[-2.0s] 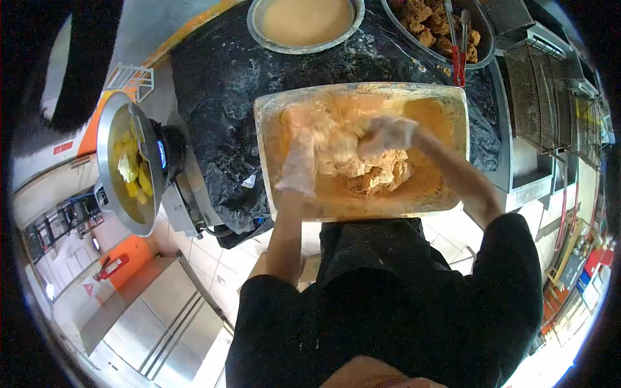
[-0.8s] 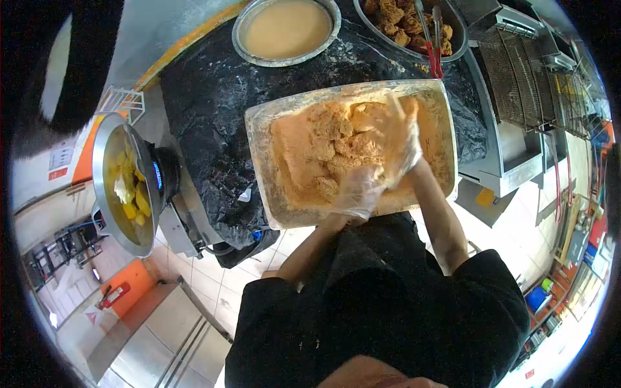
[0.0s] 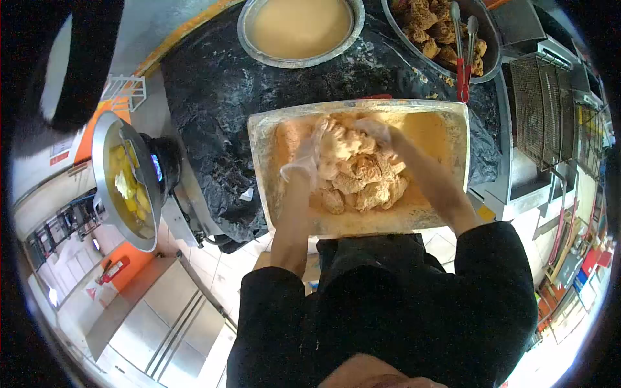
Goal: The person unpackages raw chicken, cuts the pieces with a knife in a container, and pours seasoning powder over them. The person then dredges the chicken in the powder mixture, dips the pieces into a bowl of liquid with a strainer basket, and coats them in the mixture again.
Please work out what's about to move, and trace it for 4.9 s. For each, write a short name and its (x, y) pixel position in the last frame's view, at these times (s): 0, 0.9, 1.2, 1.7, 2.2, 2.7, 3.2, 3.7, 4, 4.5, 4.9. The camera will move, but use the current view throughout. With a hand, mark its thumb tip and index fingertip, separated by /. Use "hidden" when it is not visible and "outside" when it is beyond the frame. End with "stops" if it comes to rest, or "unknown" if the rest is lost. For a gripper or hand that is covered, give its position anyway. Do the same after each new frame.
pile of flour-coated chicken pieces: (357, 170) (365, 171) (361, 173) (361, 173) (369, 175) (361, 172) (357, 165) (356, 150) stops
flour-coated chicken piece: hidden hidden hidden hidden hidden hidden hidden hidden (401, 160) (416, 158) (385, 160)
left hand: (319, 146)/(307, 127) (349, 165)/(337, 149) (337, 171)/(317, 140) (318, 140)/(317, 133) (326, 181)/(329, 161) (330, 184)/(319, 169) (338, 195)/(349, 180) (335, 189)/(326, 173) (327, 199)/(321, 181) (312, 210)/(308, 206) (356, 191)/(360, 165)
right hand: (347, 125)/(350, 125) (386, 164)/(385, 159) (394, 169)/(394, 159) (349, 132)/(346, 125) (413, 160)/(415, 149) (411, 166)/(401, 158) (388, 166)/(382, 168) (408, 162)/(415, 149) (385, 172)/(402, 153) (414, 171)/(421, 157) (388, 200)/(397, 172)

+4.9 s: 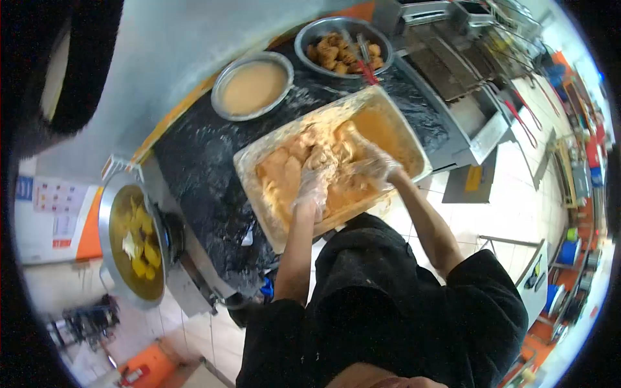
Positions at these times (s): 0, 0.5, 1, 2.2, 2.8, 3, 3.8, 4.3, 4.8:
flour-coated chicken piece: (343, 152) (361, 147) (453, 34) (442, 41) stops
flour-coated chicken piece: hidden hidden hidden (283, 202) (370, 144) (444, 103) (454, 56) stops
flour-coated chicken piece: hidden hidden hidden hidden hidden hidden (347, 139) (361, 145) (427, 112)
left hand: (326, 167)/(321, 152) (320, 163)/(301, 152) (304, 159)/(285, 165) (277, 195)/(262, 191) (383, 140)/(376, 119) (407, 114)/(401, 92) (309, 158)/(293, 149) (312, 173)/(310, 155) (406, 97)/(400, 78)
right hand: (353, 165)/(350, 146) (382, 138)/(379, 125) (454, 33)/(452, 28) (327, 147)/(332, 141) (394, 123)/(375, 119) (472, 84)/(452, 73) (352, 130)/(352, 127) (357, 121)/(350, 124) (439, 85)/(425, 83)

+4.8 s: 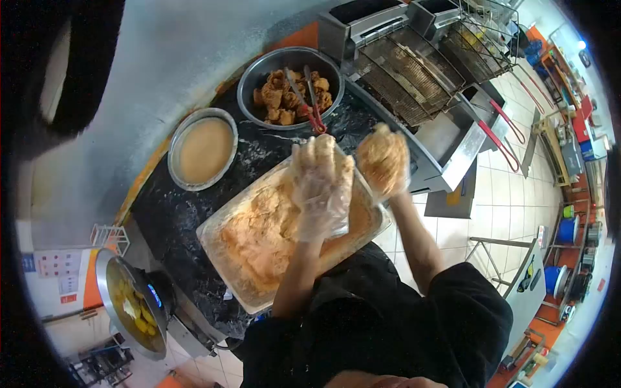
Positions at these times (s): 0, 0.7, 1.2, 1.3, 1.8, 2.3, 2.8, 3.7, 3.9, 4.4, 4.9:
flour-coated chicken piece: (381, 158) (426, 84) (426, 84) (426, 84) hidden hidden hidden hidden hidden hidden hidden
flour-coated chicken piece: hidden hidden (325, 209) (325, 213) (289, 227) (452, 89) (427, 87) (427, 87) (427, 87) hidden hidden
flour-coated chicken piece: hidden hidden hidden hidden hidden (307, 232) (307, 232) (308, 211) (333, 190) (438, 71) (429, 86)
left hand: (338, 177)/(329, 154) (274, 233)/(256, 226) (261, 244)/(247, 243) (251, 250)/(244, 251) (278, 236)/(265, 228) (287, 225)/(267, 219) (284, 236)/(273, 236) (301, 243)/(300, 231) (314, 211)/(308, 203) (313, 232)/(304, 223) (275, 271)/(273, 259)
right hand: (386, 142)/(370, 137) (337, 148)/(331, 143) (310, 213)/(307, 206) (310, 213)/(306, 207) (286, 237)/(282, 219) (452, 81)/(452, 80) (362, 98)/(358, 94) (321, 205)/(319, 201) (343, 168)/(328, 162) (442, 52)/(447, 50) (269, 214)/(280, 203)

